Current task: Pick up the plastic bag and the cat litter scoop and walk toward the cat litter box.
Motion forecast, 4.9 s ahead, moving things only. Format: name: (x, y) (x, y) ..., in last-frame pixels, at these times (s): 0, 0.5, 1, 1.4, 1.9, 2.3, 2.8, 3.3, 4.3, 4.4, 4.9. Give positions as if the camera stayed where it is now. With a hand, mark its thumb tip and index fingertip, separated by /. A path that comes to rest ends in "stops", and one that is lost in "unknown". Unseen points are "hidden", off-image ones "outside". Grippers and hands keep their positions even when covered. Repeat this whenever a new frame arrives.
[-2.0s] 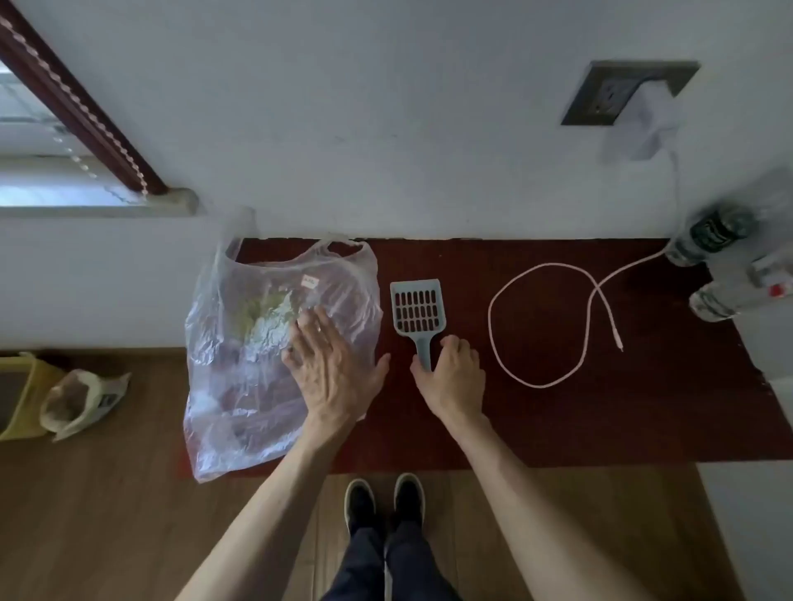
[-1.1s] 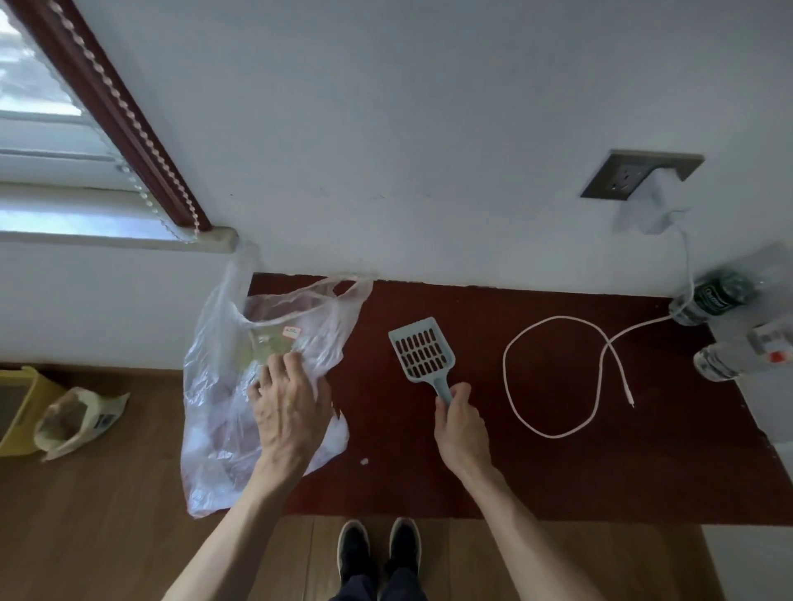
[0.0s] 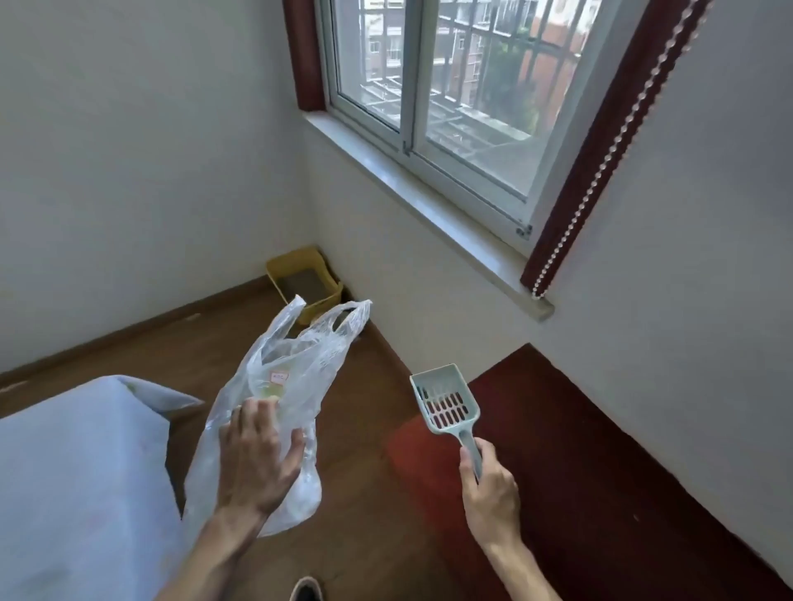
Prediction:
translucent smiley-face plastic bag: (266, 418) (143, 398) (100, 348) (106, 291) (108, 254) (111, 221) (147, 198) (185, 192) (238, 246) (241, 254) (258, 275)
light blue slotted litter scoop: (450, 410) (330, 357) (284, 311) (270, 256) (257, 225) (239, 205) (249, 193) (265, 192) (291, 256) (294, 262) (301, 275)
left hand: (303, 426)/(277, 410) (173, 409)/(149, 394) (129, 352)/(102, 341) (134, 293)/(108, 282) (130, 252)/(112, 249) (135, 230)/(119, 216) (165, 207)/(154, 196) (200, 201)/(191, 192) (247, 253)/(242, 252) (251, 261)/(245, 259) (265, 283)/(261, 278)
right hand: (465, 451)/(464, 449) (343, 393)/(348, 389) (296, 342)/(303, 339) (284, 283)/(291, 280) (269, 248)/(277, 249) (248, 228)/(255, 229) (253, 216)/(259, 219) (267, 211)/(274, 215) (287, 271)/(292, 273) (291, 276)/(296, 278) (302, 289)/(306, 290)

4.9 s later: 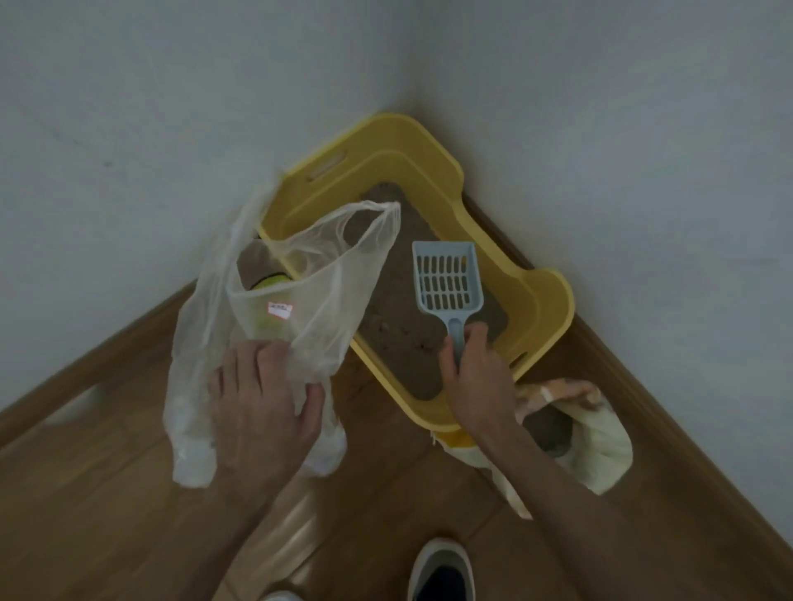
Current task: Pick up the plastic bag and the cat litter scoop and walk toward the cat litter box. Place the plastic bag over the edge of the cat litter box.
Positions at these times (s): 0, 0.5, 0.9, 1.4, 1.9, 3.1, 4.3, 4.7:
translucent smiley-face plastic bag: (268, 341) (281, 323) (280, 328) (275, 333) (263, 358) (270, 397) (260, 379) (239, 388)
light blue slotted litter scoop: (450, 295) (432, 292) (430, 303) (426, 311) (403, 323) stops
left hand: (309, 373)/(280, 347) (326, 372)/(306, 346) (324, 385)/(306, 353) (326, 385)/(301, 347) (333, 394)/(277, 298) (258, 395)/(236, 390) (163, 460)/(215, 449) unknown
right hand: (447, 339)/(460, 340) (429, 320)/(447, 313) (428, 321)/(451, 306) (422, 342)/(444, 326) (391, 284)/(410, 295) (365, 286)/(377, 303) (339, 390)/(310, 318) (329, 405)/(269, 320)

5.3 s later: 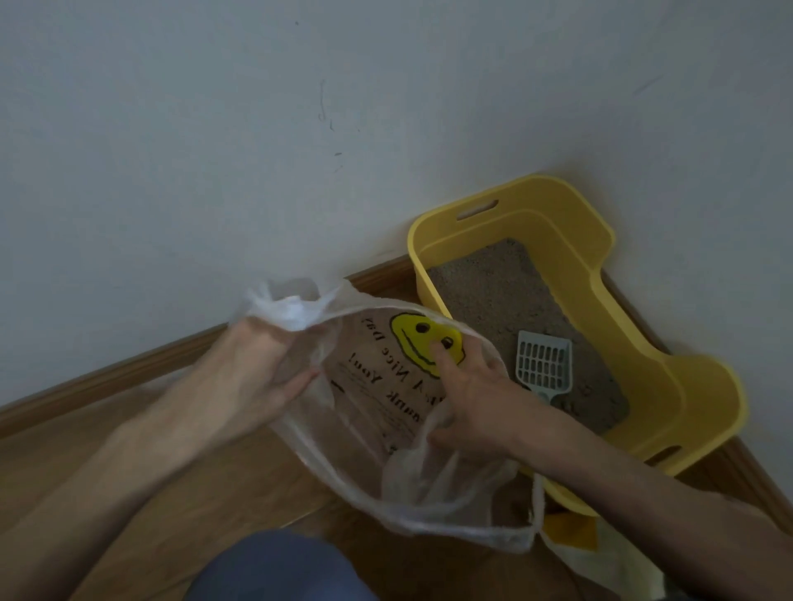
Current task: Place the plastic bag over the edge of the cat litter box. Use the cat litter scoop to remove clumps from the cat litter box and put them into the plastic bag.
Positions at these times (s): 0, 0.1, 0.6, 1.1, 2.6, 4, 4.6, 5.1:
translucent smiley-face plastic bag: (399, 413) (407, 419) (409, 395) (345, 401) (400, 407) (416, 410) (415, 410) (424, 411)
light blue slotted litter scoop: (543, 375) (543, 375) (543, 375) (543, 375) (544, 375) (636, 363) (627, 375) (579, 395)
left hand: (325, 372)/(320, 324) (327, 383)/(328, 342) (363, 390)/(337, 310) (280, 455)/(254, 292) (401, 422)/(368, 312) (412, 424)/(393, 318) (417, 426)/(377, 318) (417, 428)/(402, 330)
right hand: (426, 433)/(428, 332) (426, 430)/(435, 329) (430, 405)/(444, 309) (401, 419)/(379, 310) (528, 415)/(549, 409) (662, 346)/(660, 340) (645, 359)/(649, 347) (599, 373)/(610, 367)

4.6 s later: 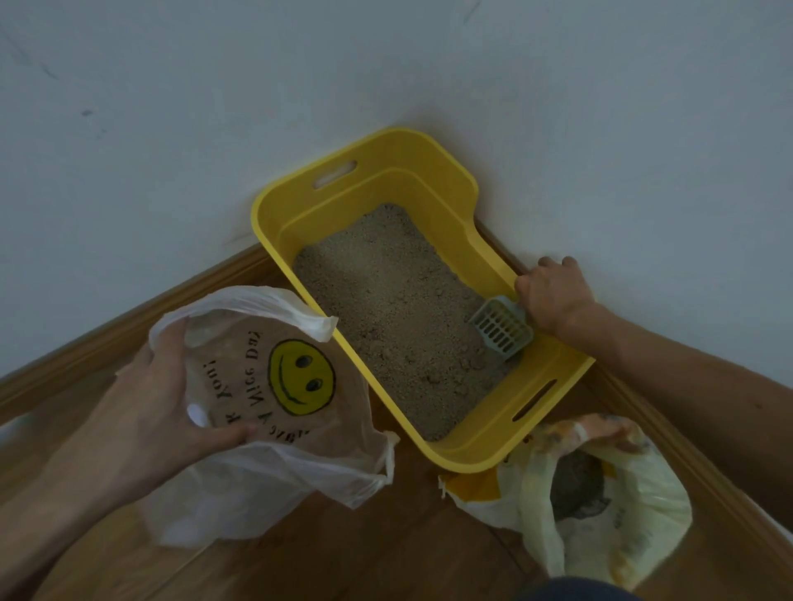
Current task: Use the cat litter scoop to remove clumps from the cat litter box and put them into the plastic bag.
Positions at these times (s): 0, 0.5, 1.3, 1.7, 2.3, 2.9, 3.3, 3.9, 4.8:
translucent smiley-face plastic bag: (266, 413) (266, 413) (269, 412) (266, 413) (269, 407) (253, 425) (226, 428) (221, 406) (240, 415)
light blue slotted litter scoop: (509, 321) (471, 350) (443, 381) (443, 382) (431, 370) (422, 331) (421, 335) (424, 331) (420, 329)
left hand: (260, 432)/(209, 315) (260, 435)/(225, 323) (264, 433)/(218, 319) (258, 435)/(216, 319) (263, 429)/(211, 317) (261, 422)/(216, 323) (245, 417)/(201, 294) (176, 443)/(145, 272) (207, 457)/(172, 280)
right hand: (521, 302)/(524, 289) (483, 324)/(495, 316) (455, 363)/(477, 363) (456, 367)/(472, 373) (459, 352)/(463, 362) (452, 329)/(455, 344) (451, 333)/(452, 346) (454, 326)/(455, 341) (454, 326)/(455, 343)

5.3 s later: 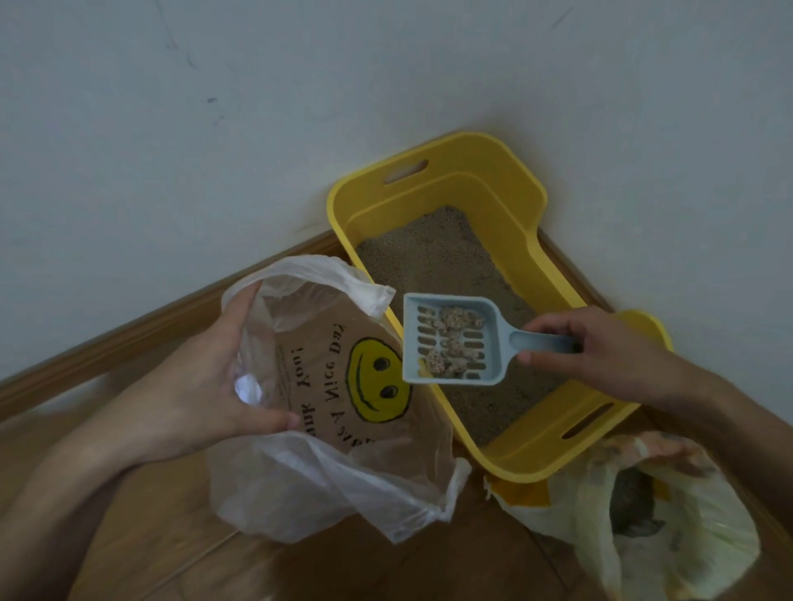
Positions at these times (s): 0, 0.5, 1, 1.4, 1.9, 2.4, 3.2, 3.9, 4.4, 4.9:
light blue slotted litter scoop: (471, 341) (413, 372) (352, 378) (350, 369) (366, 385) (382, 383) (571, 287) (547, 292) (524, 302) (461, 331)
left hand: (309, 435)/(284, 268) (303, 421)/(274, 269) (304, 426)/(280, 275) (299, 424)/(265, 272) (301, 424)/(273, 281) (304, 422)/(278, 278) (308, 445)/(281, 267) (308, 431)/(286, 285) (307, 428)/(282, 280) (305, 433)/(290, 299)
right hand: (519, 354)/(512, 353) (459, 375)/(453, 356) (368, 372)/(366, 360) (390, 377)/(390, 376) (381, 369)/(385, 371) (418, 386)/(412, 360) (608, 288)/(608, 271) (577, 272)/(575, 281) (546, 288)/(536, 274) (489, 320)/(478, 310)

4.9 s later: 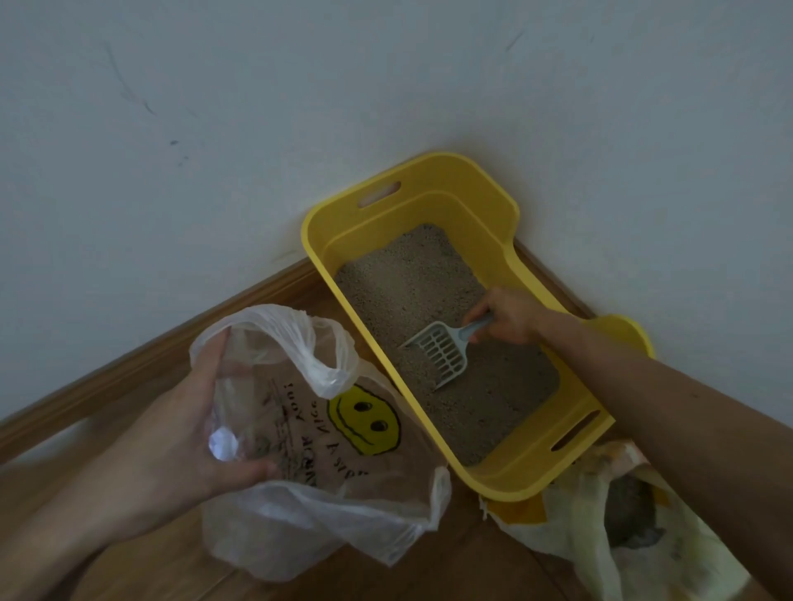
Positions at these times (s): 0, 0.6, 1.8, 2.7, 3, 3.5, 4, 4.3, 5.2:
translucent smiley-face plastic bag: (316, 442) (317, 444) (314, 442) (307, 440) (303, 440) (299, 452) (298, 449) (297, 447) (305, 445)
light blue slotted litter scoop: (446, 347) (437, 347) (450, 337) (455, 326) (455, 374) (389, 412) (352, 421) (360, 414) (446, 392)
left hand: (282, 468)/(259, 332) (289, 482)/(242, 309) (282, 466)/(247, 332) (277, 468)/(232, 324) (271, 468)/(233, 319) (271, 474)/(245, 348) (274, 482)/(245, 331) (267, 483)/(241, 325) (279, 472)/(248, 331)
right hand: (472, 335)/(461, 325) (465, 334)/(456, 325) (488, 340)/(477, 330) (500, 329)/(487, 312) (510, 369)/(484, 353) (424, 396)/(410, 375) (365, 367)/(380, 377) (379, 371)/(382, 363) (499, 369)/(474, 358)

